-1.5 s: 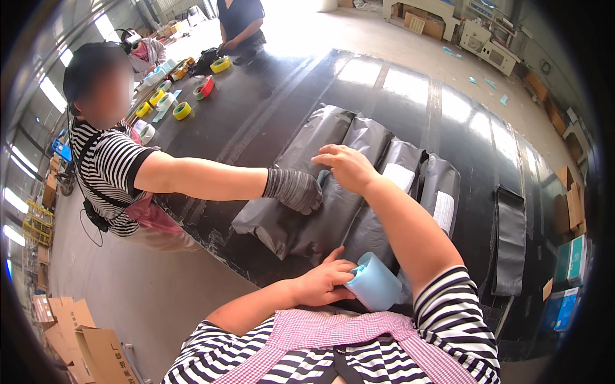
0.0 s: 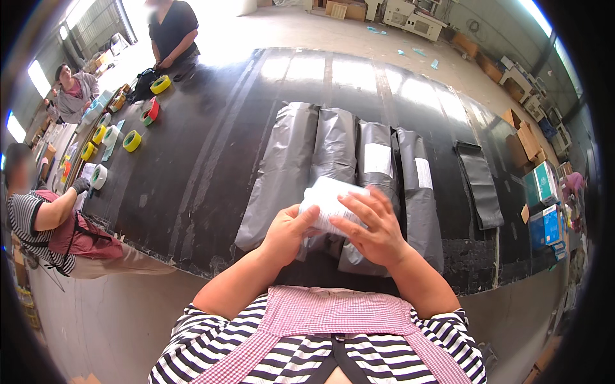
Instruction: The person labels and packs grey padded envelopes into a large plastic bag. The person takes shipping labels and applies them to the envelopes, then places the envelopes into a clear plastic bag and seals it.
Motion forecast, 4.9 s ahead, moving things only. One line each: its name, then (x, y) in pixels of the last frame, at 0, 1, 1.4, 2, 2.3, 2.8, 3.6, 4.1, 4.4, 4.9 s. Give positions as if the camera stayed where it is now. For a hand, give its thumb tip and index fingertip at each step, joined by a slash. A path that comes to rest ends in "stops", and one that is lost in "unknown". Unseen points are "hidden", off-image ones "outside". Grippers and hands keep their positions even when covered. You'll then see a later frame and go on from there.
roll of shipping labels on blue backing: (332, 204) (322, 206) (326, 218) (337, 242) (338, 241) (338, 240) (320, 203) (312, 204) (284, 205) (272, 203)
white shipping label: hidden (324, 200) (332, 171) (339, 140) stops
white shipping label: hidden hidden hidden hidden hidden hidden (320, 204) (312, 204) (286, 204) (277, 206)
small barcode sticker sheet: hidden (319, 231) (306, 248) hidden hidden hidden hidden (298, 241) (279, 238) (261, 229)
left hand: (314, 207)/(323, 208) (319, 222)/(321, 213) (315, 238)/(320, 232) (322, 249)/(330, 244) (322, 249)/(330, 244) (322, 250)/(331, 244) (308, 209)/(314, 206) (304, 217)/(308, 209) (281, 214)/(285, 208) (266, 214)/(270, 210)
right hand: (350, 227)/(340, 217) (343, 201)/(341, 198) (383, 107)/(384, 97) (342, 156)/(342, 137) (342, 158)/(341, 140) (340, 162)/(339, 148) (358, 145)/(353, 131) (321, 220)/(321, 199) (298, 221)/(298, 198) (286, 193)/(283, 192)

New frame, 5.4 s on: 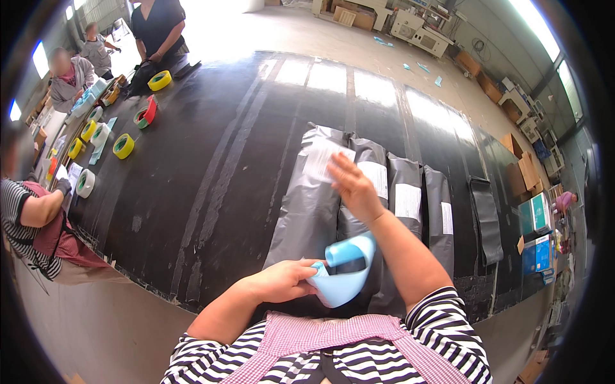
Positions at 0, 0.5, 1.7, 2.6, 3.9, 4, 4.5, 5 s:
roll of shipping labels on blue backing: (332, 283) (323, 278) (330, 273) (321, 301) (291, 321) (343, 328) (445, 335) (456, 334)
white shipping label: (326, 161) (321, 173) (322, 175) (328, 172) stops
blue backing paper strip: hidden hidden hidden (339, 300) (399, 354) (406, 346) hidden hidden
small barcode sticker sheet: hidden hidden hidden (286, 315) (273, 333) (329, 340) (433, 349) (437, 347)
left hand: (311, 288)/(319, 280) (301, 285)/(314, 275) (307, 285)/(317, 275) (313, 302)/(306, 298) (288, 303)/(289, 298) (351, 311)/(346, 307) (449, 330)/(443, 330) (454, 343)/(454, 334)
right hand: (338, 182)/(332, 165) (325, 196)/(318, 182) (307, 182)/(312, 158) (339, 295)/(334, 263) (406, 361)/(404, 357) (413, 353)/(410, 350) (429, 326)/(430, 319) (450, 347)/(450, 331)

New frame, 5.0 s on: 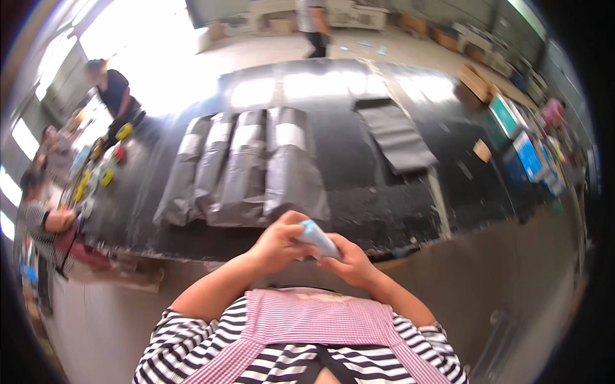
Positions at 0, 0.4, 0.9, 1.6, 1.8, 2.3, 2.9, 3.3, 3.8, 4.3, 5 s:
roll of shipping labels on blue backing: (320, 241) (346, 237) (376, 262) (502, 300) (526, 273) (553, 240) (555, 174) hidden hidden hidden hidden
small barcode sticker sheet: (271, 247) (280, 249) (297, 270) (467, 285) (479, 271) (534, 236) (524, 211) (548, 196) (533, 242) (489, 308) (393, 329)
narrow barcode sticker: hidden hidden hidden hidden hidden hidden hidden hidden (533, 235) (484, 309) (385, 323)
left hand: (313, 251)/(312, 240) (290, 251)/(293, 223) (295, 269)/(307, 259) (469, 286)/(476, 281) (482, 270)/(485, 266) (535, 235)/(535, 234) (523, 207)/(523, 204) (551, 208)/(550, 206) (538, 262)/(540, 258) (494, 310)/(480, 310) (389, 329)/(378, 330)
right hand: (320, 262)/(319, 241) (361, 249)/(348, 249) (385, 278)/(370, 271) (500, 312)/(497, 305) (524, 285)/(521, 279) (554, 249)/(550, 246) (559, 175)/(553, 176) (542, 199)/(536, 203) (532, 233)/(531, 233) (484, 302)/(483, 298) (385, 314)/(363, 315)

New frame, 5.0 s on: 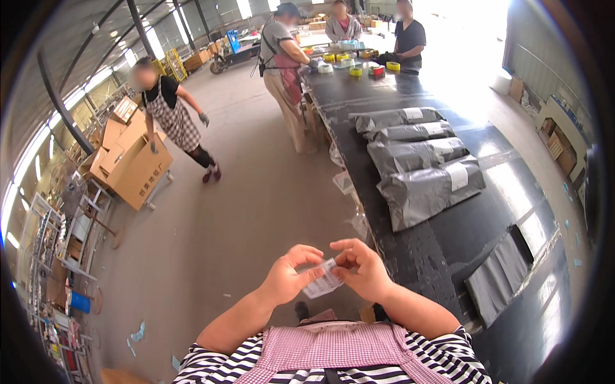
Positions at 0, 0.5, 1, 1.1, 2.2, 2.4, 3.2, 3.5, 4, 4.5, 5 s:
small barcode sticker sheet: (322, 279) (337, 209) (375, 165) (383, 167) (410, 201) (408, 201) (408, 199) (408, 198) (407, 201) (414, 203) (415, 203)
narrow barcode sticker: (328, 270) (346, 197) (378, 151) (385, 152) (475, 166) stops
left hand: (323, 270)/(321, 264) (345, 205)/(341, 207) (382, 161)/(377, 164) (387, 162)/(383, 166) (420, 203)/(418, 200) (417, 202)/(414, 198) (417, 200)/(414, 194) (416, 200)/(413, 194) (413, 201)/(412, 196) (415, 200)/(417, 203) unknown
right hand: (336, 271)/(334, 246) (353, 216)/(353, 211) (386, 171)/(385, 166) (391, 171)/(392, 165) (473, 178)/(480, 175) (469, 177)/(475, 173) (464, 178)/(478, 168) (469, 173)/(493, 170) (474, 183)/(483, 182) (455, 182)/(462, 177) (455, 182)/(462, 177)

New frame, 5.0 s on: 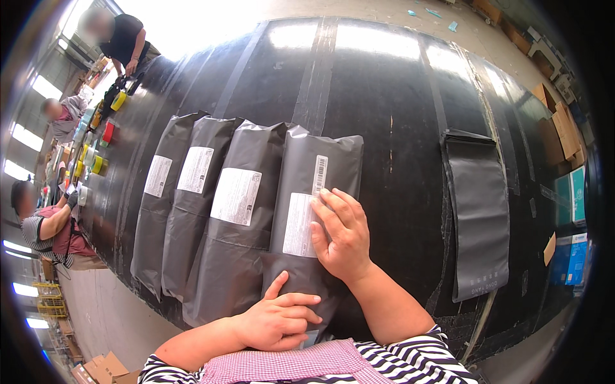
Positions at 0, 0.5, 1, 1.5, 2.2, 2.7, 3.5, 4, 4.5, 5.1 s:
small barcode sticker sheet: (308, 339) (309, 338) (275, 304) (243, 320) (238, 279) (236, 289) (234, 290) (234, 285) (178, 246) (182, 232)
narrow barcode sticker: hidden hidden (272, 316) (226, 338) (216, 167) (250, 147) (244, 150) stops
narrow barcode sticker: hidden hidden hidden hidden hidden hidden hidden hidden (165, 242) (172, 230)
right hand: (315, 224)/(317, 203) (316, 223)/(318, 203) (312, 280)/(311, 272) (258, 329)/(259, 307) (242, 160)/(248, 153) (268, 148)/(273, 142) (263, 156)/(269, 141) (269, 127)/(287, 111) (178, 255)/(189, 246) (183, 231)/(190, 230)

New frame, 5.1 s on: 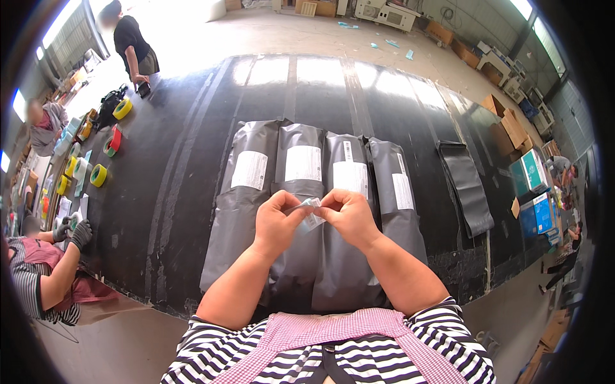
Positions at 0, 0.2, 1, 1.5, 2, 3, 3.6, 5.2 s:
small barcode sticker sheet: (310, 214) (289, 209) (304, 237) (303, 239) (293, 191) (244, 207) (264, 213) (331, 247)
narrow barcode sticker: (313, 208) (318, 171) (305, 135) (304, 140) (295, 134) (295, 134) (295, 134) hidden
narrow barcode sticker: hidden hidden (307, 239) (306, 240) (299, 190) (262, 134) (260, 139) hidden
left hand: (309, 208)/(299, 209) (293, 201)/(279, 204) (310, 229)/(303, 224) (308, 228)/(305, 225) (292, 184)/(286, 184) (252, 200)/(248, 193) (264, 208)/(268, 194) (314, 243)/(315, 240)
right hand: (317, 211)/(321, 210) (319, 170)/(320, 170) (305, 140)/(307, 136) (302, 134)/(318, 118) (300, 158)/(301, 155) (263, 134)/(266, 134) (259, 142)/(263, 141) (339, 254)/(340, 247)

